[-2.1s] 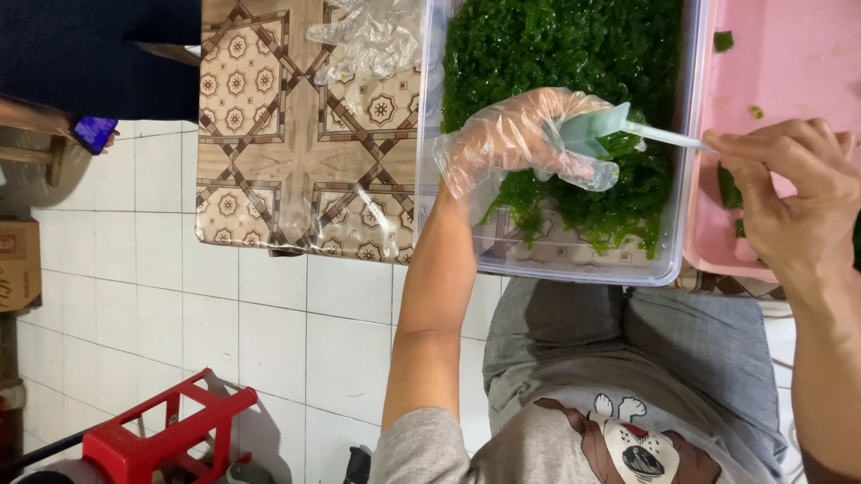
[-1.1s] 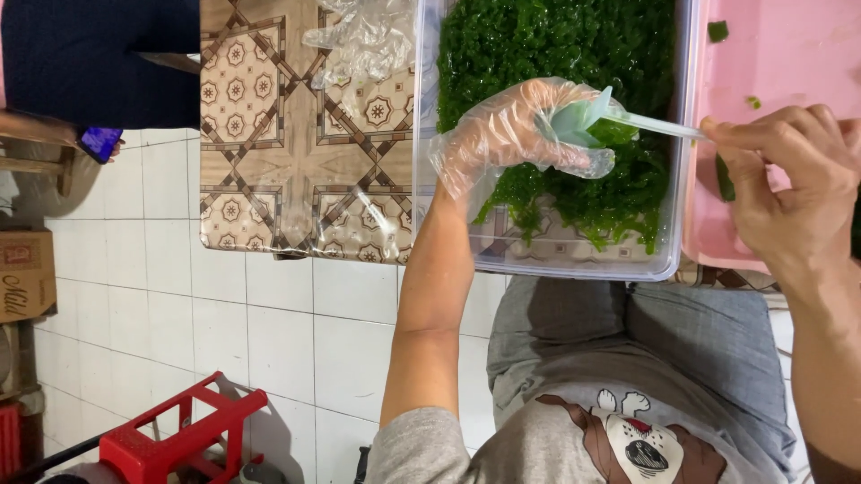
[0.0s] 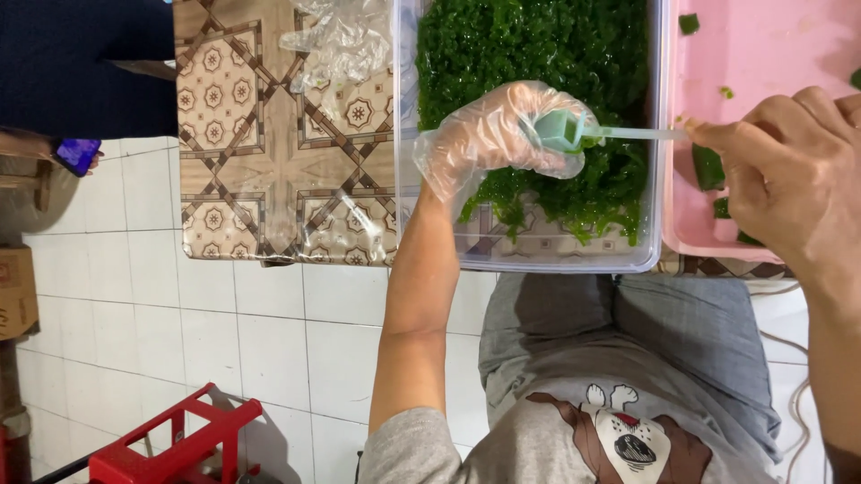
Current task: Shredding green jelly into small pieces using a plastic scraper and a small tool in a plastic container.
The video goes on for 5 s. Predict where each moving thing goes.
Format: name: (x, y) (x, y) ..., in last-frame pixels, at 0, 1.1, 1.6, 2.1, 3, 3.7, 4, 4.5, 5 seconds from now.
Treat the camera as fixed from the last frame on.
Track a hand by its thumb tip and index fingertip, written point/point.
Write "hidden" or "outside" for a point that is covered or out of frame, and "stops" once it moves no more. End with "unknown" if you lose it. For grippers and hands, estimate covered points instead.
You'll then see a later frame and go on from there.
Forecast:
light blue plastic shredder tube: (556, 130) (515, 92) (550, 90) (550, 94) (575, 82) (563, 81) (558, 80) (562, 88) (555, 82)
light blue plastic plunger stick: (632, 133) (606, 221) (599, 241) stops
small green jelly cube: (689, 24) (689, 24) (689, 24) (689, 24) (689, 24) (689, 24) (689, 31) (718, 50) (579, 97)
green jelly chunk: hidden hidden (828, 32) (686, 98) (713, 50) (576, 100) (568, 101) (578, 105) (559, 108)
left hand: (580, 167)/(594, 135) outside outside (492, 3)/outside (494, 25)/(514, 19) (495, 18)/(538, 19) (490, 28)/(539, 28) (503, 22)/(525, 18) (490, 26)/(539, 30)
right hand: (753, 129)/(704, 140) (707, 225)/(649, 194) (828, 97)/(809, 50) (708, 120)/(685, 65) outside (719, 20)/outside (712, 43)/(695, 59) (679, 68)/(685, 59) (593, 86)/(573, 82)

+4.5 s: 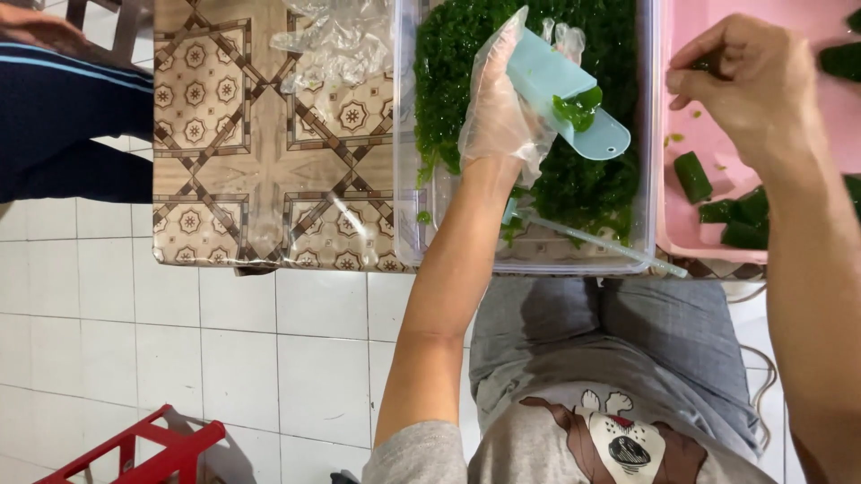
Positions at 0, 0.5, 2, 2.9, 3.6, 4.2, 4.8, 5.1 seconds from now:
light blue plastic shredder tube: (562, 91) (552, 87) (541, 102) (569, 111) (549, 103) (551, 102) (565, 108) (570, 115)
light blue plastic plunger stick: (595, 241) (595, 241) (614, 163) (619, 166) (595, 143) (600, 141) stops
small green jelly cube: (705, 62) (586, 96) hidden hidden hidden hidden hidden hidden
left hand: (511, 25)/(528, 24) (493, 31)/(538, 38) (459, 12)/(514, 4) (517, 19)/(544, 32) (470, 4)/(529, 11) (472, 2)/(519, 12) (503, 16)/(538, 32) (521, 8)/(549, 37)
right hand: (669, 77)/(674, 69) (599, 86)/(581, 82) (649, 202)/(647, 183) (592, 155)/(604, 142) (601, 123)/(600, 125) (626, 161)/(632, 158) (638, 135)/(633, 146) (600, 128)/(601, 109)

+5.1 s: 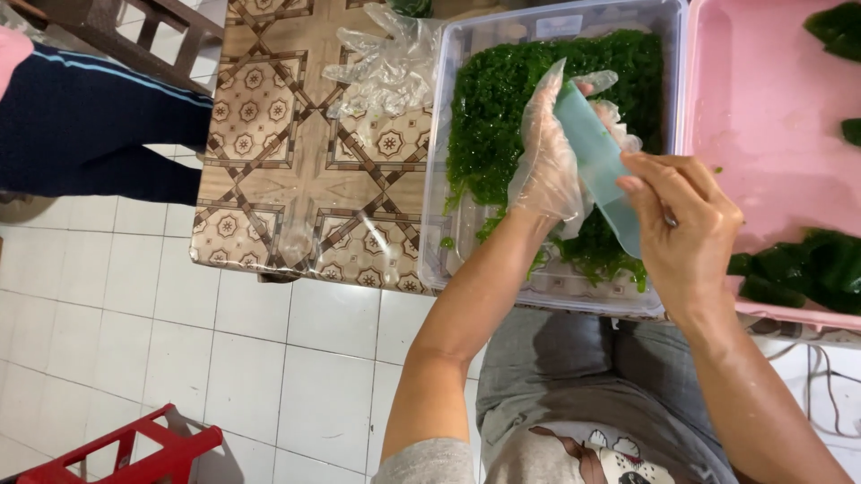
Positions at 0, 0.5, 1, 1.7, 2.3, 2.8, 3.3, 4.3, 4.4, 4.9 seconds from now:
light blue plastic shredder tube: (597, 159) (588, 139) (589, 142) (570, 144) (576, 163) (577, 165) (579, 164) (583, 167) (582, 167) (574, 155)
light blue plastic plunger stick: (628, 186) (627, 169) (619, 165) (678, 164) (646, 174) (633, 173) (643, 166) (644, 184) (651, 180) (651, 191)
left hand: (558, 62)/(582, 88) (526, 59)/(570, 76) (547, 60)/(567, 79) (594, 173)/(599, 148) (604, 204)/(616, 183) (595, 205)/(605, 191) (600, 203)/(610, 186) (602, 205)/(608, 186) (601, 205)/(613, 182) (595, 189)/(599, 168)
right hand: (625, 173)/(626, 156) (624, 167)/(625, 149) (609, 164)/(614, 144) (738, 212)/(726, 190) (698, 204)/(687, 178) (706, 195)/(685, 179) (706, 193)/(692, 183) (713, 203)/(702, 199) (719, 200)/(710, 194) (744, 205)/(706, 202)

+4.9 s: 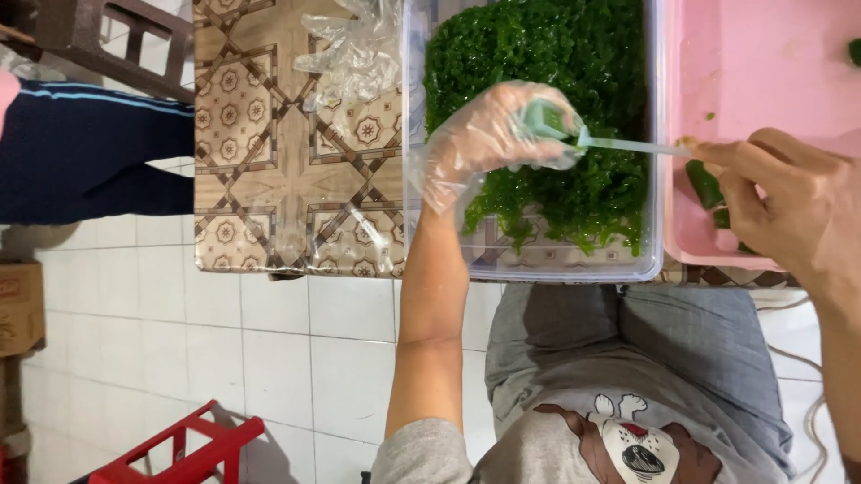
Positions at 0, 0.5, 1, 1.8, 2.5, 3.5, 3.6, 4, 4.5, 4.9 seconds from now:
light blue plastic shredder tube: (543, 120) (494, 116) (542, 87) (551, 102) (524, 93) (549, 117) (558, 122) (564, 122) stops
light blue plastic plunger stick: (636, 147) (600, 240) (619, 250) (619, 250) (593, 245) (608, 170) (605, 170) (596, 170) (594, 166) (600, 158)
oblong green jelly slice: (704, 183) (704, 183) (701, 166) (661, 149) (501, 80) (519, 78) (524, 77) (530, 70) (521, 62) hidden
left hand: (569, 154)/(572, 130) (452, 53)/(491, 13) outside (465, 34)/(506, 32) (433, 45)/(477, 40) (467, 26)/(513, 36) (481, 27)/(522, 39) (499, 25)/(529, 41) (492, 22)/(525, 41) (507, 28)/(543, 43)
right hand: (736, 151)/(695, 153) (715, 255)/(633, 230) (719, 162)/(707, 142) (680, 149)/(655, 108) (632, 265)/(635, 232) (630, 186)/(632, 170) (618, 179)/(627, 153) (591, 182)/(601, 157) (593, 166)/(606, 150) (585, 154)/(601, 150)

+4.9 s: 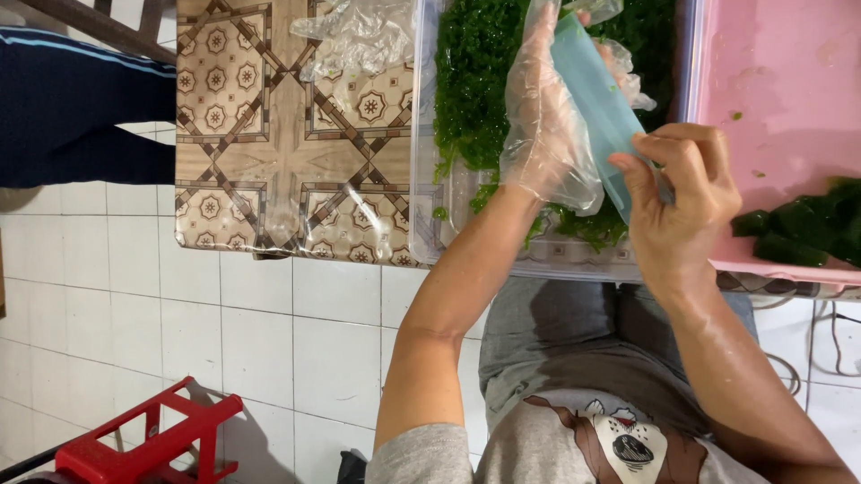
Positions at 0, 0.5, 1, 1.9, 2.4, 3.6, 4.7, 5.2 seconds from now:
light blue plastic shredder tube: (600, 110) (594, 108) (547, 92) (571, 120) (574, 127) (573, 127) (574, 115) (570, 125)
light blue plastic plunger stick: (635, 155) (632, 144) (611, 177) (670, 112) (653, 117) (648, 119) (647, 114) (641, 130)
left hand: (547, 5)/(582, 25) (545, 16)/(566, 26) (567, 32)/(572, 26) (590, 157)/(600, 89) (592, 166)/(613, 130) (586, 171)/(607, 127) (590, 157)/(609, 118) (572, 166)/(591, 121)
right hand: (618, 150)/(636, 146) (621, 124)/(641, 139) (649, 224)/(639, 194) (732, 142)/(724, 118) (715, 131)/(708, 120) (716, 132)/(713, 130) (712, 125)/(714, 129) (745, 115)/(708, 133)

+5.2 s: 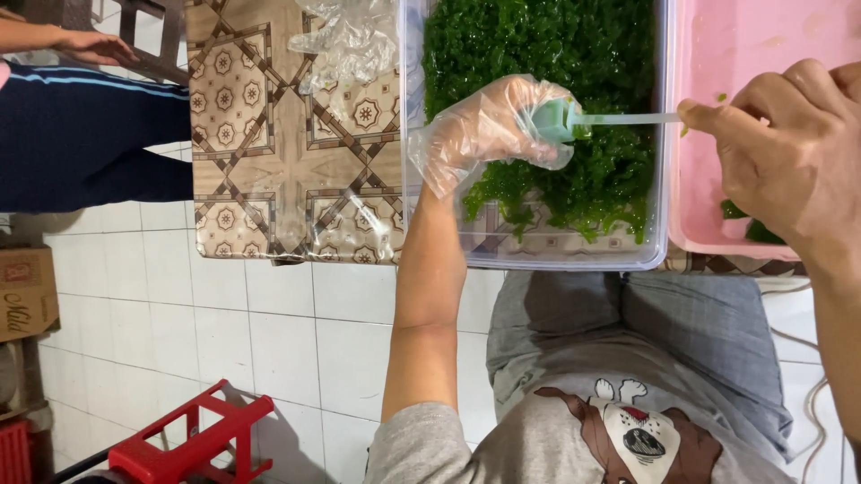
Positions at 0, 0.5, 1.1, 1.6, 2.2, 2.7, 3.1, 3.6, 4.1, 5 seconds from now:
light blue plastic shredder tube: (552, 120) (553, 119) (558, 107) (505, 94) (510, 81) (520, 84) (492, 79) (518, 82) (552, 89) (555, 81)
light blue plastic plunger stick: (626, 120) (635, 113) (643, 100) (601, 204) (626, 236) stops
square green jelly slice: hidden hidden hidden hidden outside (788, 76) (705, 107) (702, 82) (758, 71) (586, 129)
left hand: (556, 160)/(572, 115) (562, 156)/(578, 108) (573, 144)/(583, 107) outside outside (453, 2)/outside (417, 15)/outside (450, 9)/outside (491, 2)/(539, 10) (480, 8)/(522, 16)
right hand: (728, 98)/(691, 118) (710, 102)/(706, 115) (717, 114)/(711, 114) (706, 242)/(641, 206) outside (807, 83)/(815, 58) (712, 136)/(699, 71) (705, 98)/(709, 73) (751, 83)/(734, 69) (605, 147)/(592, 129)

